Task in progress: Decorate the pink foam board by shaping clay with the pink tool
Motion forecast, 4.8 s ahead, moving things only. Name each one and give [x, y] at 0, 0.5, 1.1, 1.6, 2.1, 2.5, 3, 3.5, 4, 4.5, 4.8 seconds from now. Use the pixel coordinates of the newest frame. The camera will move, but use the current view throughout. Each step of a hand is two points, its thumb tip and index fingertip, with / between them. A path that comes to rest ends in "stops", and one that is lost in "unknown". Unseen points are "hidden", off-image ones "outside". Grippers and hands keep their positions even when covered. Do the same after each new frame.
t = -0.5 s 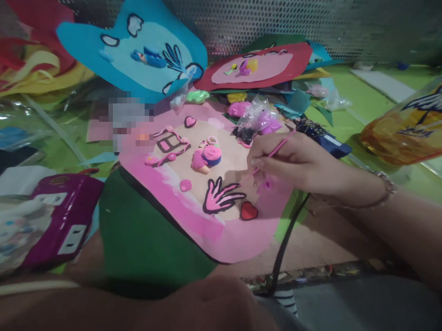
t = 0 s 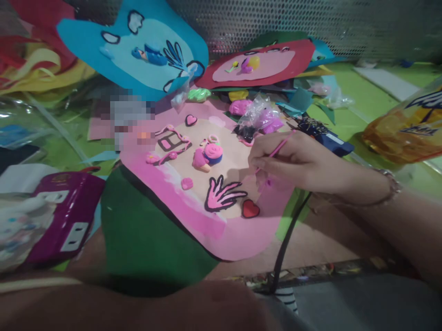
thin pink sculpting tool: [271, 154] [271, 151] [265, 150] [266, 153] [265, 152] [265, 152] [285, 166] [284, 185] [286, 152] [281, 152] [278, 152]
right hand: [257, 163]/[259, 175] [257, 163]/[258, 174] [253, 157]/[250, 171] [255, 161]/[247, 175] [253, 161]/[250, 175] [252, 161]/[252, 174] [265, 165]/[245, 175] [252, 176]/[249, 185] [269, 142]/[261, 149] [254, 191]/[242, 193] [255, 187]/[236, 190]

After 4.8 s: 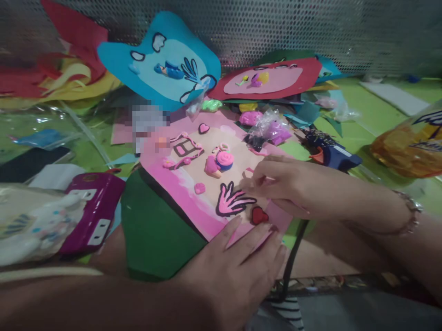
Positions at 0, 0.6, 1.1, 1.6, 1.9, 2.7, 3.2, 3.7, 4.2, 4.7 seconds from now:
pink foam board with clay decorations: [219, 177] [231, 185] stops
thin pink sculpting tool: [288, 162] [282, 163] [269, 165] [266, 168] [264, 169] [257, 168] [258, 168] [257, 169] [257, 170] [292, 144]
left hand: [268, 286]/[286, 252] [294, 318]/[296, 290] [287, 307]/[292, 268] [276, 304]/[292, 264] [274, 294]/[294, 264] [275, 294]/[294, 264] [275, 296]/[293, 263] [276, 301]/[294, 264] [277, 303]/[292, 263] [279, 306]/[291, 262]
right hand: [265, 194]/[246, 196] [260, 164]/[254, 170] [251, 164]/[255, 179] [246, 170]/[250, 184] [242, 175]/[245, 184] [241, 169]/[245, 180] [243, 172]/[245, 182] [243, 169]/[249, 181] [245, 169]/[250, 180] [272, 145]/[269, 161]

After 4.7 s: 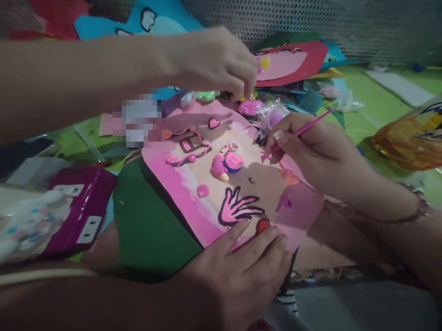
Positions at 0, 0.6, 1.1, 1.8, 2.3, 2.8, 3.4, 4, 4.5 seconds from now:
pink foam board with clay decorations: [230, 179] [229, 178] [228, 178] [228, 179] [222, 169] stops
thin pink sculpting tool: [297, 134] hidden hidden hidden hidden hidden [280, 164] [332, 124] [280, 167]
clear bag of black clay: hidden [271, 134] [271, 134] [277, 130] hidden hidden hidden [313, 117] [319, 130]
left hand: [278, 299]/[290, 256] [268, 310]/[289, 255] [262, 306]/[285, 254] [264, 302]/[287, 255] [266, 296]/[278, 235] [270, 283]/[288, 252] stops
right hand: [276, 136]/[271, 153] [253, 181]/[249, 183] [311, 117]/[300, 127] [296, 121]/[295, 122] [285, 142]/[266, 144] [273, 171]/[250, 169] [267, 157]/[264, 157] [319, 109]/[301, 111] [263, 159]/[256, 152]

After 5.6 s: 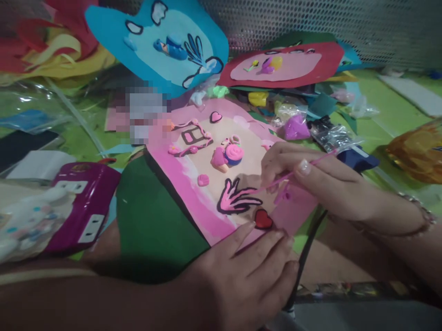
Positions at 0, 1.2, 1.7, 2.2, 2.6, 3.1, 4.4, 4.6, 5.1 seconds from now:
thin pink sculpting tool: [298, 170] [279, 174] [281, 166] [277, 170] [275, 176] [273, 176] [275, 163] [281, 158] [277, 166]
left hand: [281, 299]/[295, 267] [281, 293]/[296, 268] [280, 289]/[297, 267] stops
right hand: [293, 165]/[267, 192] [256, 184]/[248, 192] [258, 170]/[255, 187] [257, 175]/[253, 189] [255, 181]/[252, 191] [262, 178]/[258, 189] [258, 172]/[253, 182] [262, 165]/[257, 175] [258, 176]/[253, 185]

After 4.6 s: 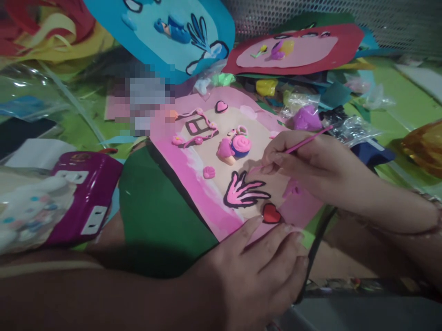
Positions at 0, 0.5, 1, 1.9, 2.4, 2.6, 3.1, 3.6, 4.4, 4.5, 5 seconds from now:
pink foam board with clay decorations: [237, 163] [236, 163] [236, 164] [235, 164] [235, 164] [236, 164] [235, 164] [234, 164] [235, 164] [235, 164] [243, 173]
thin pink sculpting tool: [294, 149] [289, 158] [289, 159] [301, 151] [305, 175] [307, 184] [311, 207] [308, 206] [305, 205] [303, 185] [302, 156]
left hand: [290, 282]/[305, 261] [288, 283]/[304, 261] [288, 285]/[304, 260] [287, 288]/[303, 261] [286, 287]/[302, 259] [285, 285]/[303, 259] [287, 289]/[302, 260] [287, 284]/[303, 261] [285, 282]/[301, 258] [286, 285]/[302, 259] [279, 296]/[299, 285]
right hand: [271, 157]/[266, 167] [268, 168]/[262, 177] [272, 167]/[265, 177] [281, 156]/[269, 164] [274, 195]/[260, 191] [274, 195]/[260, 192] [274, 188]/[249, 180] [271, 198]/[254, 190] [271, 189]/[249, 182] [278, 178]/[255, 177] [279, 164]/[275, 167]

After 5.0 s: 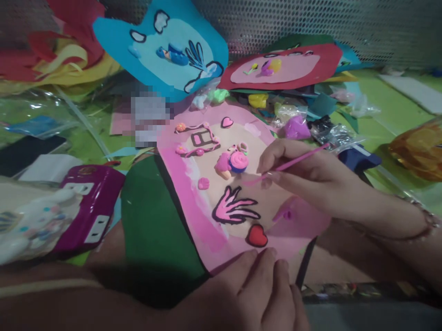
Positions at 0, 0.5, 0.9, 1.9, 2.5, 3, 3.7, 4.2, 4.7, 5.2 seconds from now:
thin pink sculpting tool: [287, 165] [279, 171] [273, 173] [270, 169] [271, 169] [268, 170] [265, 175] [264, 172] [268, 172] [265, 176]
left hand: [275, 304]/[295, 291] [289, 311]/[280, 235] [276, 302]/[280, 236] [277, 289]/[279, 237] [277, 292]/[280, 236] [281, 293]/[281, 236] [276, 301]/[282, 233] [274, 303]/[280, 236] [272, 301]/[280, 236] [275, 296]/[280, 234]
right hand: [268, 171]/[264, 175] [259, 182]/[260, 180] [254, 185]/[254, 183] [253, 181]/[255, 181] [249, 178]/[250, 177] [246, 179]/[247, 182] [245, 187]/[247, 188] [250, 182]/[250, 183] [253, 180]/[254, 182] [252, 185]/[248, 189]

